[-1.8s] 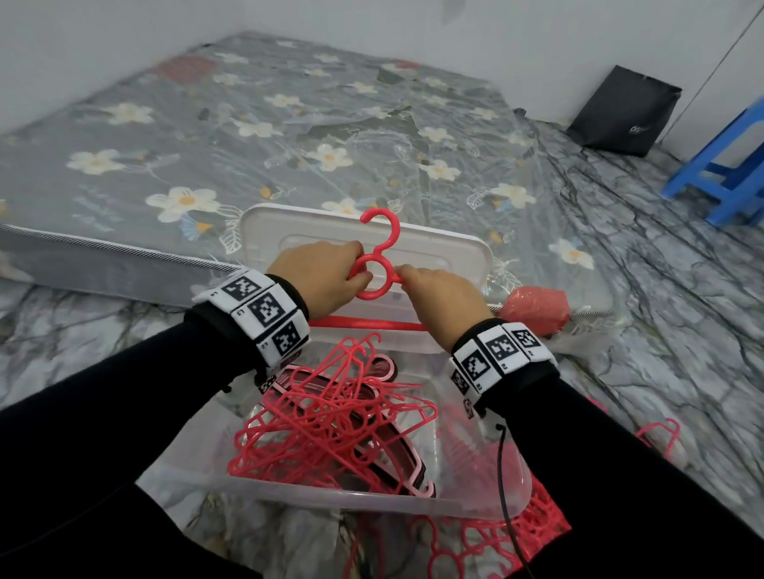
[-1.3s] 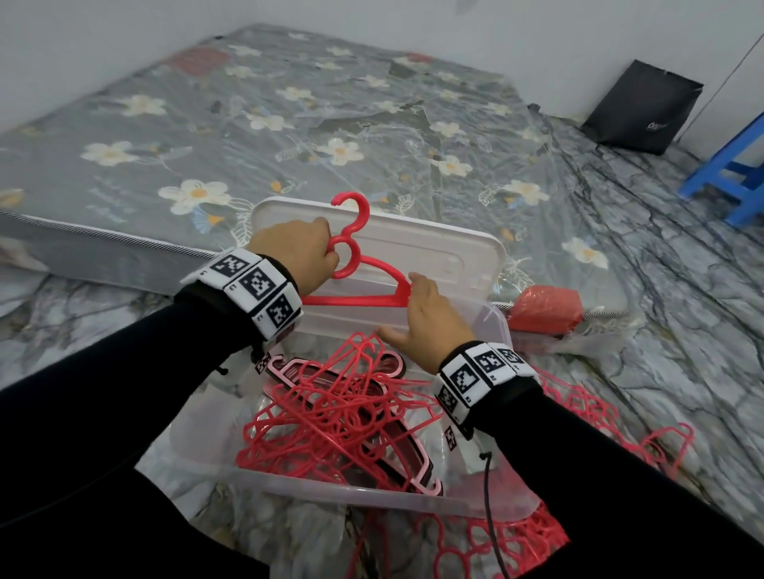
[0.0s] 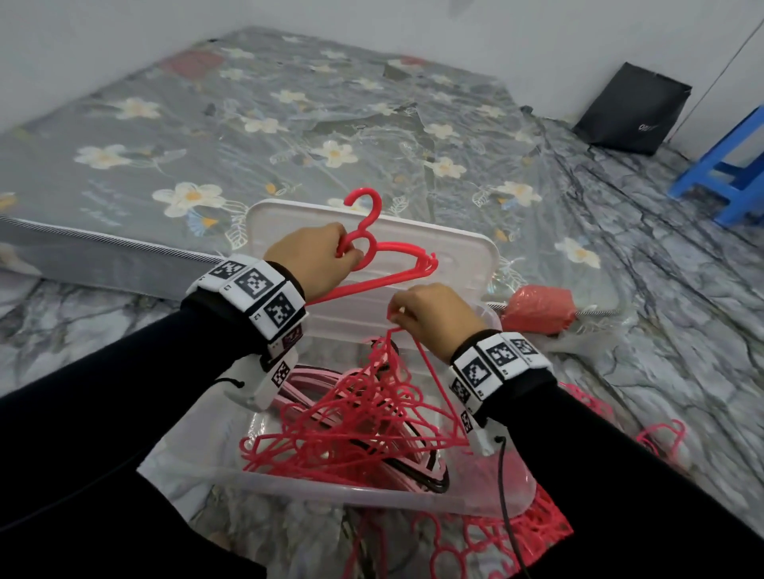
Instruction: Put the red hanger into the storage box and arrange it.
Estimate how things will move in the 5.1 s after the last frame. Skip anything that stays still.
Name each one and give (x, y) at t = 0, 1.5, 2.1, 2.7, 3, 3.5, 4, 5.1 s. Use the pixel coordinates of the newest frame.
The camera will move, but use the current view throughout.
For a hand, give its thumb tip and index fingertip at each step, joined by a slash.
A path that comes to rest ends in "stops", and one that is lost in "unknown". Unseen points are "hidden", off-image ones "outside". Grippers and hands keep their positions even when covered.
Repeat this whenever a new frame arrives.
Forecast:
bunch of red hangers: (359, 263) (362, 276) (368, 279) (369, 268) (367, 269) (357, 231) (369, 276) (372, 281)
red plastic hanger: (412, 384) (363, 307) (402, 280) hidden hidden hidden hidden hidden
left hand: (361, 247)/(343, 257) (372, 258)/(345, 273) (393, 271)/(352, 279) (366, 255)/(340, 263) (368, 256)/(342, 264) (357, 216)/(327, 228) (383, 286)/(345, 272) (365, 265)/(355, 279)
right hand: (393, 312)/(391, 311) (418, 285)/(411, 266) (429, 277)/(430, 274) (400, 347)/(373, 326) (361, 340)/(341, 331) (417, 272)/(420, 269) (438, 270)/(444, 265) (425, 286)/(417, 279)

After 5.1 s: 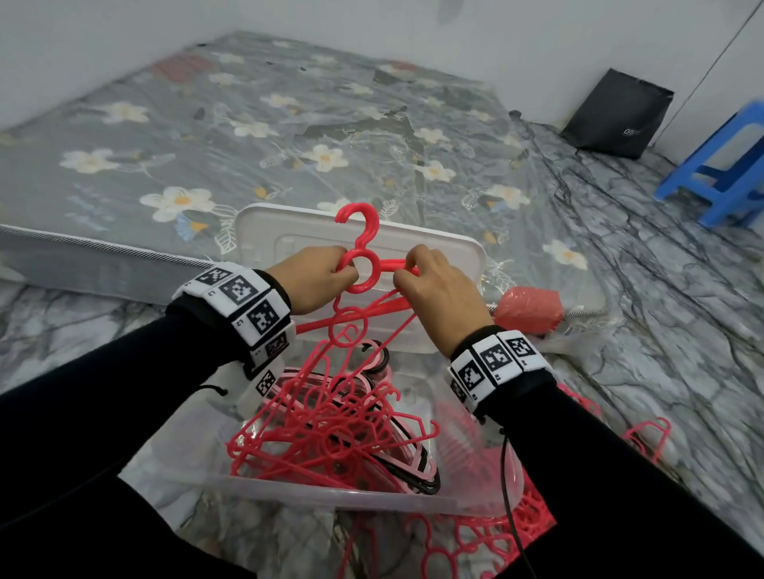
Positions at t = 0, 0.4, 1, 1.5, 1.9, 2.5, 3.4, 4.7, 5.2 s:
bunch of red hangers: (361, 284) (339, 262) (365, 286) (369, 297) (345, 287) (341, 275) (357, 286) (350, 278) (346, 275)
red plastic hanger: (356, 327) (376, 295) hidden hidden hidden hidden hidden hidden hidden
left hand: (353, 268)/(343, 283) (366, 229)/(335, 257) (386, 284)/(351, 282) (381, 276)/(353, 287) (355, 257)/(319, 270) (360, 265)/(316, 267) (381, 292)/(339, 279) (354, 272)/(328, 272) (353, 271)/(328, 267)
right hand: (413, 289)/(405, 282) (444, 278)/(442, 277) (432, 278)/(429, 277) (410, 292)/(404, 279) (396, 304)/(406, 277) (359, 399)/(355, 392) (401, 248)/(395, 251) (316, 459)/(333, 439) (334, 412)/(339, 402)

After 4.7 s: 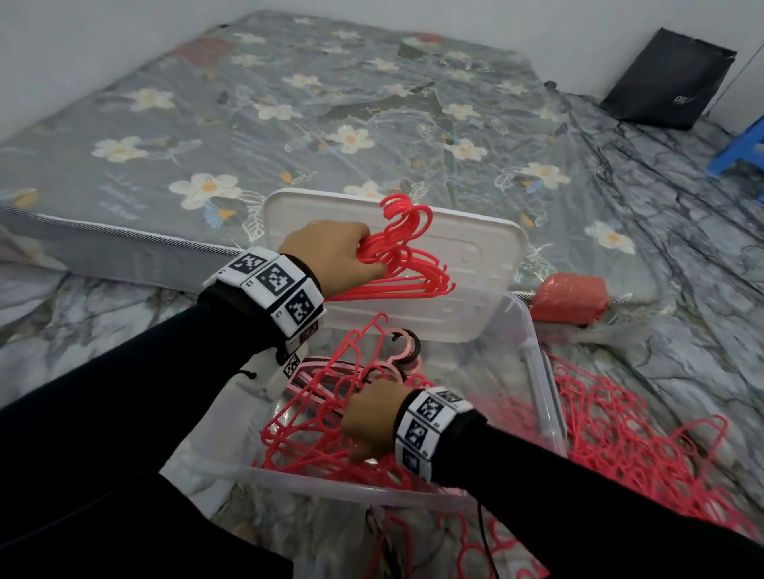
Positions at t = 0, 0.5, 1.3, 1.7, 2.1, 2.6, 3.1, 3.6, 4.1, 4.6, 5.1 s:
bunch of red hangers: (384, 266) (381, 263) (401, 283) (387, 243) (397, 247) (377, 246) (380, 261) (373, 274) (369, 265) (376, 259) (408, 263)
red plastic hanger: hidden hidden (410, 337) (390, 291) (383, 277) (359, 266) (366, 281) (352, 292) (355, 286) (350, 285) (367, 296)
left hand: (389, 260)/(361, 260) (388, 259)/(361, 255) (414, 292)/(379, 271) (390, 229)/(363, 228) (398, 223)/(379, 232) (376, 223)/(359, 229) (373, 232)/(359, 260) (371, 245)/(355, 276) (365, 237)/(351, 255) (368, 228)/(357, 246) (404, 235)/(402, 239)
right hand: (350, 452)/(366, 432) (368, 405)/(373, 394) (430, 259)/(431, 239) (472, 225)/(470, 227) (403, 370)/(388, 347) (387, 360)/(383, 357) (397, 330)/(391, 326) (371, 350)/(360, 350) (414, 342)/(408, 343) (463, 377)/(419, 367) (403, 375)/(382, 366)

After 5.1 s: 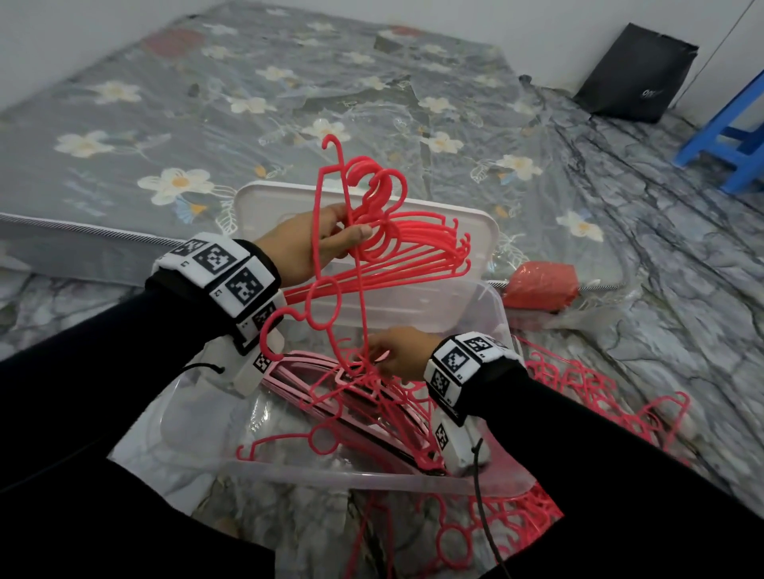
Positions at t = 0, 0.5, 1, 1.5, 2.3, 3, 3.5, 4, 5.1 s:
bunch of red hangers: (377, 252) (374, 264) (362, 238) (346, 282) (342, 282) (371, 274) (379, 277) (377, 281) (362, 250)
red plastic hanger: (339, 286) (348, 298) (340, 312) (351, 288) (385, 254) hidden hidden hidden hidden
left hand: (372, 224)/(370, 229) (375, 234)/(367, 246) (334, 264)/(335, 253) (353, 268)/(327, 267) (362, 258)/(308, 274) (385, 234)/(356, 265) (389, 292)/(375, 259) (349, 269)/(345, 256) (366, 244)/(341, 243)
right hand: (379, 363)/(358, 356) (386, 343)/(381, 340) (345, 294)/(324, 285) (358, 294)/(349, 285) (400, 229)/(402, 226) (407, 257)/(414, 257) (414, 272)/(415, 236) (409, 271)/(393, 256) (370, 387)/(366, 385)

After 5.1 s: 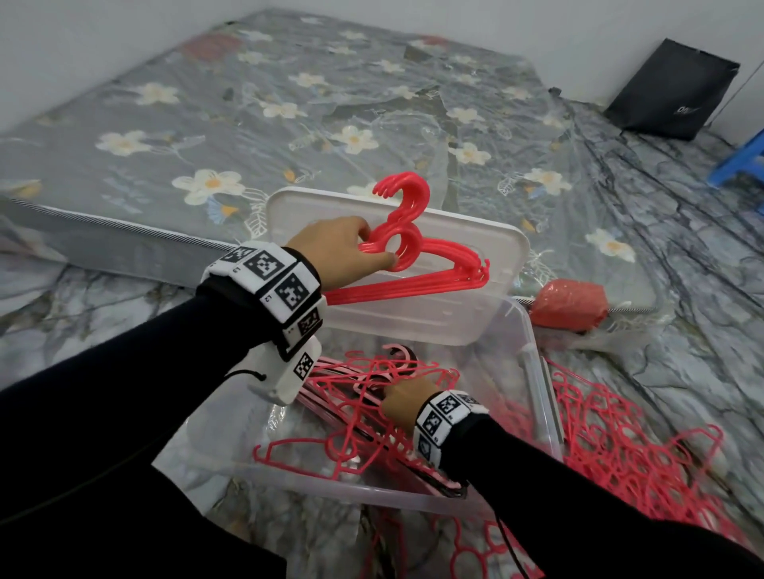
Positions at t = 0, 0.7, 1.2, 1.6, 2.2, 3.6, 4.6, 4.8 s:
bunch of red hangers: (394, 261) (373, 199) (348, 157) (357, 179) (372, 199) (410, 273) (394, 240) (393, 235)
red plastic hanger: hidden (379, 320) (433, 306) (430, 343) (438, 341) hidden hidden hidden
left hand: (399, 256)/(373, 253) (383, 205)/(350, 186) (357, 163)/(320, 145) (366, 186)/(334, 167) (377, 206)/(347, 188) (409, 277)/(391, 252) (403, 236)/(369, 224) (402, 230)/(368, 219)
right hand: (391, 399)/(386, 396) (406, 306)/(400, 301) (463, 283)/(464, 283) (453, 340)/(442, 301) (453, 328)/(428, 332) (453, 264)/(466, 257) (402, 319)/(401, 313) (414, 302)/(413, 295)

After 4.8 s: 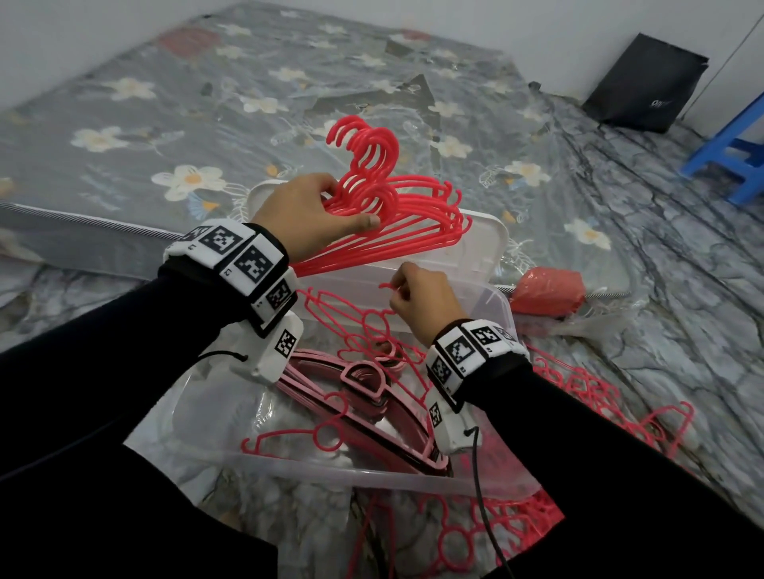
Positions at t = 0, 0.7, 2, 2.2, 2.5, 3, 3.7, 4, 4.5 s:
bunch of red hangers: (372, 224) (369, 226) (384, 282) (385, 284) (387, 288) (370, 260) (356, 247) (353, 242) (355, 229)
red plastic hanger: (370, 333) (353, 387) (402, 314) hidden hidden hidden hidden hidden hidden
red plastic hanger: hidden hidden (436, 386) (437, 389) (438, 395) (431, 372) (434, 346) (444, 349) (429, 368)
left hand: (381, 218)/(348, 209) (377, 220)/(346, 210) (401, 259)/(363, 257) (382, 291)/(370, 255) (368, 299)/(373, 259) (344, 262)/(348, 223) (356, 260)/(334, 210) (359, 255)/(333, 208) (364, 233)/(332, 199)
right hand: (396, 290)/(395, 283) (372, 356)/(360, 356) (429, 225)/(422, 224) (434, 226)/(427, 225) (433, 226)/(423, 204) (445, 290)/(455, 281) (445, 299)/(458, 295) (461, 306)/(468, 307) (432, 321)/(440, 306)

